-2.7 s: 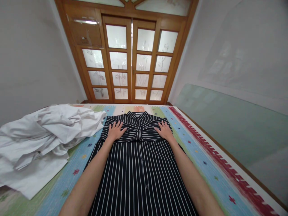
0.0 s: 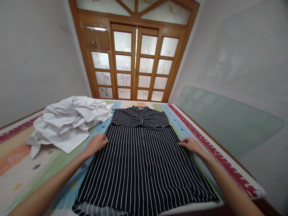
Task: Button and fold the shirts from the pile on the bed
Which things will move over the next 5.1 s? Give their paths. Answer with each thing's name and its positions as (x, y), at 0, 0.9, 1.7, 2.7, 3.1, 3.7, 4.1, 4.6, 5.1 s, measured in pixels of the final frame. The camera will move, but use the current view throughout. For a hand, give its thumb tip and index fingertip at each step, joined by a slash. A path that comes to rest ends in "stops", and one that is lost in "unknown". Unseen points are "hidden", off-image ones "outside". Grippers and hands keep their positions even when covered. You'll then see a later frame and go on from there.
left hand: (106, 140)/(106, 142) (107, 138)/(102, 140) (101, 149)/(98, 152) (99, 148)/(94, 151) (100, 148)/(95, 151) (101, 155)/(95, 153) (101, 157)/(97, 161) (101, 154)/(95, 159) (87, 204)/(87, 188)
right hand: (178, 144)/(181, 146) (177, 144)/(185, 147) (181, 153)/(192, 152) (181, 152)/(191, 154) (184, 155)/(193, 157) (187, 161)/(194, 161) (187, 164)/(200, 164) (187, 163)/(201, 164) (204, 192)/(192, 166)

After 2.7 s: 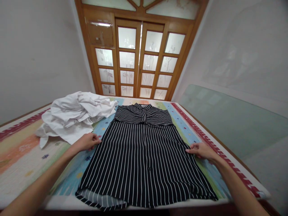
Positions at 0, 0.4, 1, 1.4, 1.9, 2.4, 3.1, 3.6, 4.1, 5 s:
left hand: (103, 142)/(98, 145) (104, 142)/(99, 145) (104, 149)/(99, 147) (104, 150)/(101, 154) (105, 147)/(99, 152) (92, 193)/(91, 179) (75, 188)/(78, 181) (73, 190)/(83, 178) unknown
right hand: (184, 150)/(193, 152) (186, 153)/(196, 155) (189, 158)/(196, 159) (189, 161)/(202, 162) (189, 160)/(203, 162) (205, 189)/(194, 164) (208, 188)/(205, 175) (217, 197)/(202, 185) (206, 174)/(203, 176) (177, 133)/(177, 136)

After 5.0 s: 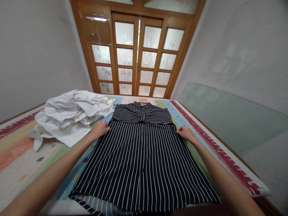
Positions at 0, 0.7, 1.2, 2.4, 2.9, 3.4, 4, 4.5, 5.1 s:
black shirt with white stripes: (142, 150) (142, 150) (141, 149) (141, 149) (141, 149) (141, 149) (142, 150) (142, 150) (143, 143)
left hand: (108, 127)/(106, 130) (109, 126)/(107, 129) (108, 124)/(105, 129) (110, 119)/(108, 123) (114, 125)/(105, 125) (111, 130)/(103, 132) (103, 137)/(106, 128) (104, 138)/(108, 133) (105, 127)/(103, 128)
right hand: (177, 132)/(177, 134) (173, 130)/(177, 130) (173, 129)/(181, 130) (174, 126)/(175, 127) (173, 131)/(181, 131) (178, 138)/(185, 139) (184, 142)/(181, 137) (184, 144)/(181, 139) (187, 135)/(188, 135)

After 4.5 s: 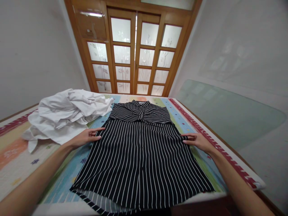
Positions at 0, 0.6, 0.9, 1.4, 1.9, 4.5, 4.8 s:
black shirt with white stripes: (141, 149) (142, 142) (142, 143) (141, 144) (141, 134) (145, 143) (145, 131)
left hand: (102, 138)/(106, 133) (102, 127)/(100, 128) (102, 128)/(101, 129) (104, 125)/(103, 126) (109, 119)/(107, 120) (103, 135)/(102, 136) (104, 119)/(106, 120)
right hand: (182, 142)/(180, 137) (186, 133)/(186, 133) (184, 134)/(186, 135) (182, 130)/(183, 131) (174, 123)/(176, 125) (193, 140)/(198, 144) (186, 125)/(184, 125)

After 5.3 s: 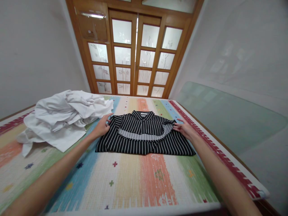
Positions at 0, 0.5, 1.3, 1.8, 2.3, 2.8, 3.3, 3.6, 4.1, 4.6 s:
left hand: (109, 126)/(114, 115) (114, 125)/(124, 118) (116, 110)/(114, 111) (115, 123)/(109, 125) (107, 135)/(98, 138) (102, 146)/(98, 143) (99, 146)/(92, 149) (99, 151)/(96, 146) (115, 139)/(113, 139) (130, 129)/(131, 124)
right hand: (175, 126)/(175, 118) (173, 127)/(167, 122) (173, 116)/(172, 116) (177, 128)/(179, 127) (188, 142)/(192, 145) (192, 150)/(192, 142) (192, 151)/(193, 143) (193, 155)/(192, 142) (177, 140)/(174, 140) (160, 128)/(156, 127)

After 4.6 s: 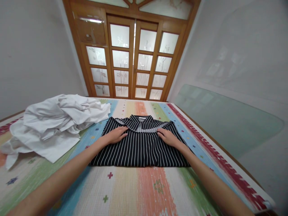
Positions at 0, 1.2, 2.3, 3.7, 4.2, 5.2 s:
left hand: (127, 134)/(129, 129) (127, 122)/(128, 115) (104, 128)/(102, 134) (92, 167)/(86, 165) (90, 170)/(88, 163) (121, 155)/(122, 140)
right hand: (158, 133)/(155, 132) (153, 124)/(153, 119) (185, 140)/(186, 144) (196, 164)/(193, 148) (197, 166)/(194, 154) (166, 153)/(164, 142)

